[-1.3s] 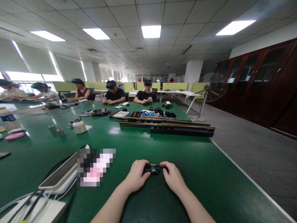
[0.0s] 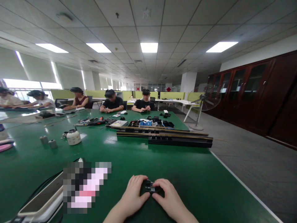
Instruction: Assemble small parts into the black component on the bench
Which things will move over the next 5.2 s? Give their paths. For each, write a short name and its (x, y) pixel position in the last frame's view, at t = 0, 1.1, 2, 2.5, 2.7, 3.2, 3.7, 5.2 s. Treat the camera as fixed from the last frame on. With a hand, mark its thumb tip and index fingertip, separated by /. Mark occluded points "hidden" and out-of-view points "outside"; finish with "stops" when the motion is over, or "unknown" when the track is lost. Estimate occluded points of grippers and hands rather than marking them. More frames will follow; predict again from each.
small grey part: (153, 189) (154, 187) (163, 174) (166, 171) (167, 170) stops
right hand: (156, 194)/(153, 189) (156, 191)/(154, 187) (163, 176)/(163, 172) (168, 172)/(168, 168) (170, 172)/(169, 167) stops

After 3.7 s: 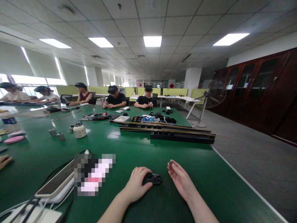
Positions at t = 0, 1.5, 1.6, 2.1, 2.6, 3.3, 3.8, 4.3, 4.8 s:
small grey part: (171, 163) (171, 162) (171, 162) (170, 162) (169, 164) (164, 168) (158, 175) (155, 181) hidden
right hand: (173, 164)/(172, 161) (172, 164)/(172, 162) (173, 164)/(171, 162) (172, 165)/(170, 162) (170, 165)/(169, 163) (164, 169)/(164, 165) (159, 176)/(157, 171) (157, 186)/(153, 179) (160, 186)/(156, 171)

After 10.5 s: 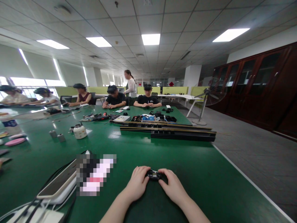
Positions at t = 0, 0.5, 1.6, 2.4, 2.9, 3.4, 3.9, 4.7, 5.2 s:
small grey part: hidden hidden (158, 178) (158, 174) (163, 168) (166, 165) (169, 163) (172, 161) (172, 161)
left hand: (147, 177)/(151, 170) (147, 178)/(152, 171) (149, 184)/(153, 172) stops
right hand: (161, 181)/(157, 173) (161, 180)/(158, 172) (159, 183)/(156, 177) (160, 178)/(158, 172) (163, 171)/(163, 166) (167, 167)/(167, 163) (170, 165)/(169, 162) (174, 163)/(172, 161) (174, 163)/(172, 161)

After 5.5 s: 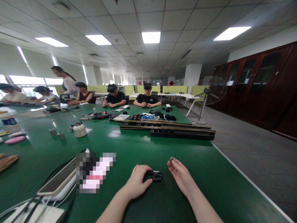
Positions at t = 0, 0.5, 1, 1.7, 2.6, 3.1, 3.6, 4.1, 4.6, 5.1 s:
small grey part: (171, 159) (171, 159) (170, 159) (163, 164) (156, 176) hidden hidden hidden hidden hidden
right hand: (172, 161)/(172, 159) (172, 161)/(172, 159) (172, 161)/(171, 159) (164, 166)/(163, 162) (158, 182)/(155, 177) (158, 181)/(154, 177) (160, 184)/(156, 171) (161, 180)/(157, 169) (166, 175)/(161, 167) (167, 175)/(160, 169)

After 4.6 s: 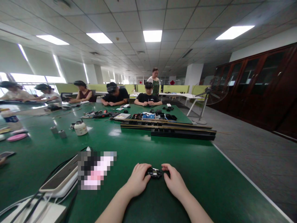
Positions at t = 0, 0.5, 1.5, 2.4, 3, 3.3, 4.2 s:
right hand: (166, 174)/(161, 166) (167, 174)/(161, 168) (168, 170)/(161, 166) stops

